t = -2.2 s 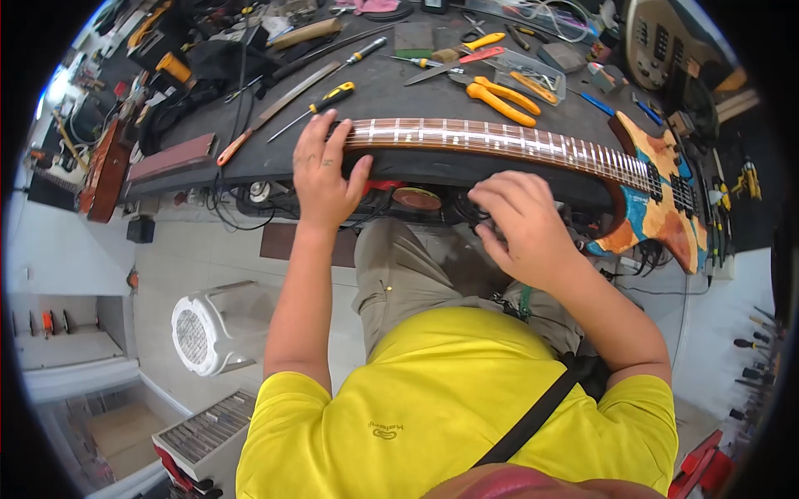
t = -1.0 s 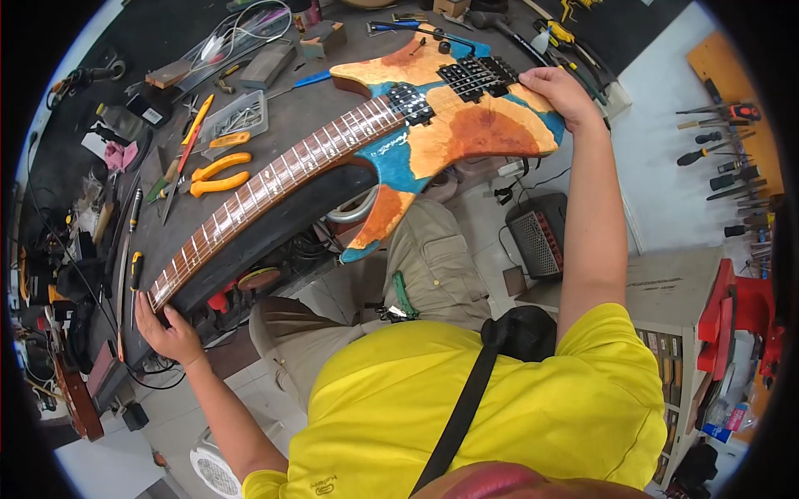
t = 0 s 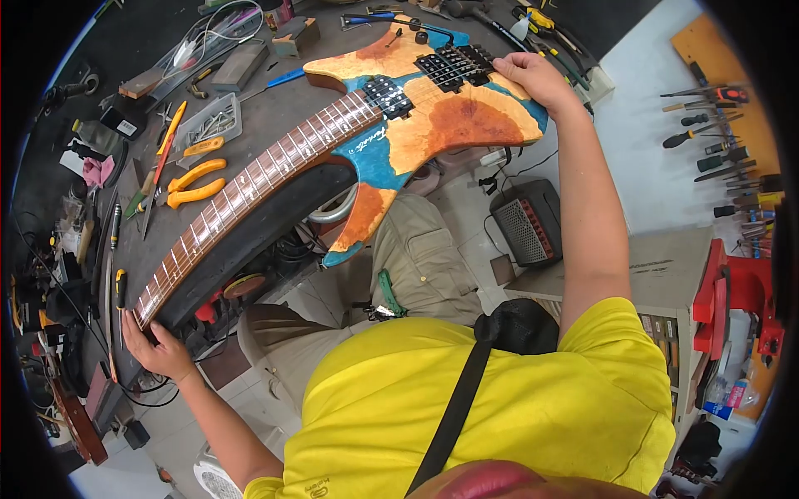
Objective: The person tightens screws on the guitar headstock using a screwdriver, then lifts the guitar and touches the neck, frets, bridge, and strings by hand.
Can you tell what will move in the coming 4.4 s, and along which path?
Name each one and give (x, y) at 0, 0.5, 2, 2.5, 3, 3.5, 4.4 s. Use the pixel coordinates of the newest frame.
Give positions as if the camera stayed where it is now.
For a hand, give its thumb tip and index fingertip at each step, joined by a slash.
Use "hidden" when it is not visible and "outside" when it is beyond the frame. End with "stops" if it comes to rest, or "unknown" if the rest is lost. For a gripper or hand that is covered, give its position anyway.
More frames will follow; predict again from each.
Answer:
blue and natural wood headless electric guitar: (337, 121) (330, 126) (303, 139) (245, 198) (235, 206) (282, 157) (320, 134)
right hand: (490, 56)/(497, 75) (490, 60)/(496, 74) (504, 46)/(503, 59) (311, 144)/(317, 129) (320, 149)/(342, 141) (321, 148)/(331, 137) unknown

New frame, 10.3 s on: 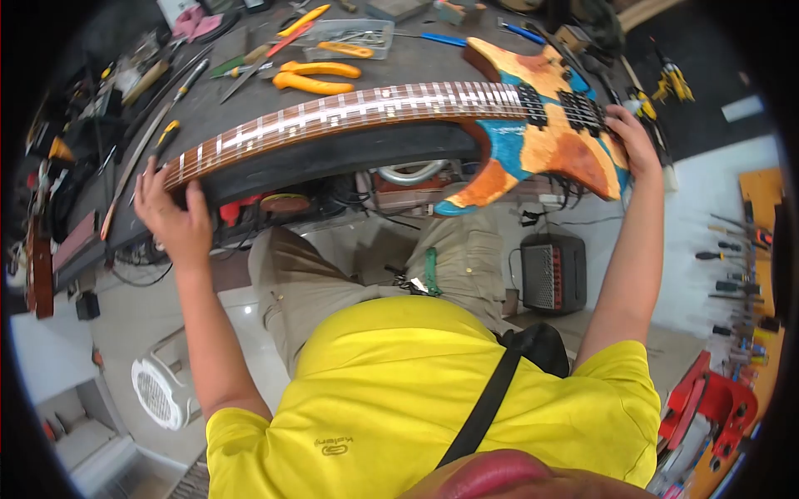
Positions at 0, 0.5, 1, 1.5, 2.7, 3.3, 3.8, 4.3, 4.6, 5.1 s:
left hand: (190, 176)/(170, 159) (189, 178)/(174, 171) (190, 177)/(174, 175) (187, 177)/(173, 176) (184, 182)/(167, 172) (188, 179)/(175, 167) (189, 180)/(178, 165) unknown

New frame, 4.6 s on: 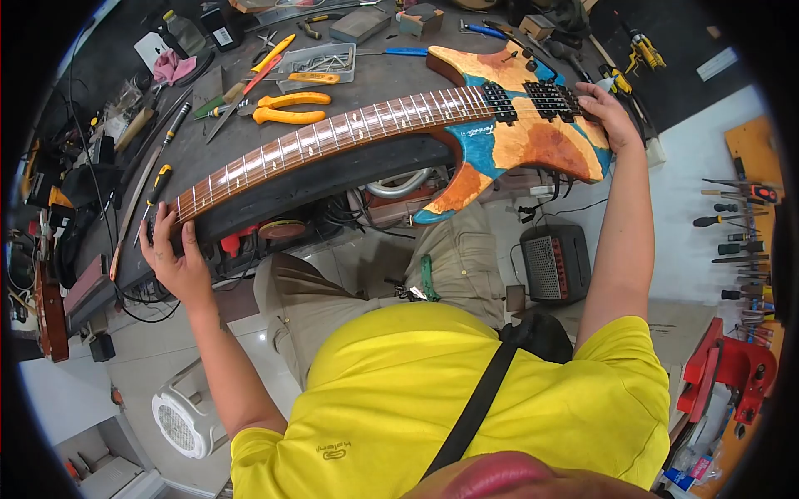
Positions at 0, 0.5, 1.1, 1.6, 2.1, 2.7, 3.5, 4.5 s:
left hand: (186, 219)/(174, 207) (188, 219)/(174, 208) (187, 217)/(172, 212) (187, 218)/(168, 210) (185, 219)/(154, 214) (187, 218)/(160, 209) (186, 219)/(172, 210) (188, 218)/(167, 205)

